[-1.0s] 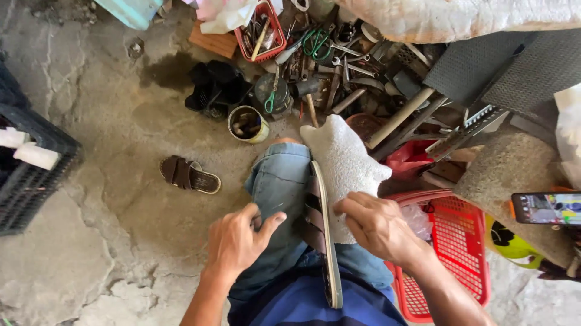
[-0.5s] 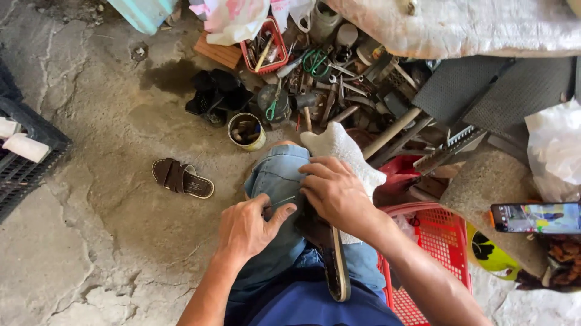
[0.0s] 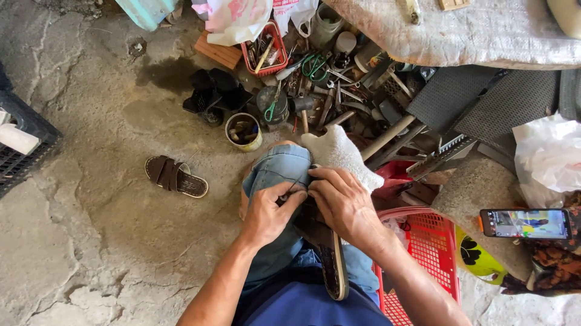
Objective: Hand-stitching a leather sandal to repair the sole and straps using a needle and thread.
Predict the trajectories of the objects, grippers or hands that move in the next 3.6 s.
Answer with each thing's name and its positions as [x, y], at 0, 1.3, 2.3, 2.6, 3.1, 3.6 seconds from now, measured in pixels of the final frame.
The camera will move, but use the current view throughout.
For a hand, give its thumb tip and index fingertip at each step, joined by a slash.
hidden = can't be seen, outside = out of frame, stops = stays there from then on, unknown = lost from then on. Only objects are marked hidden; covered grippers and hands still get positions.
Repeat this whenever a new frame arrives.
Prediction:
brown leather sandal: [327, 237] [343, 227] [345, 226] [346, 227] [348, 230] [340, 232]
stitching awl needle with thread: [284, 197] [310, 185] [307, 186] [312, 186] [332, 214] [276, 222]
left hand: [306, 193]/[305, 197] [311, 187]/[313, 179] [318, 190]/[327, 181] [322, 197]/[330, 195] [342, 217]/[346, 204] [292, 227]/[293, 232]
right hand: [311, 192]/[311, 190] [363, 208]/[365, 200] [351, 213]/[352, 206] [350, 214]/[351, 216] [357, 216]/[354, 211] [347, 219]/[340, 203]

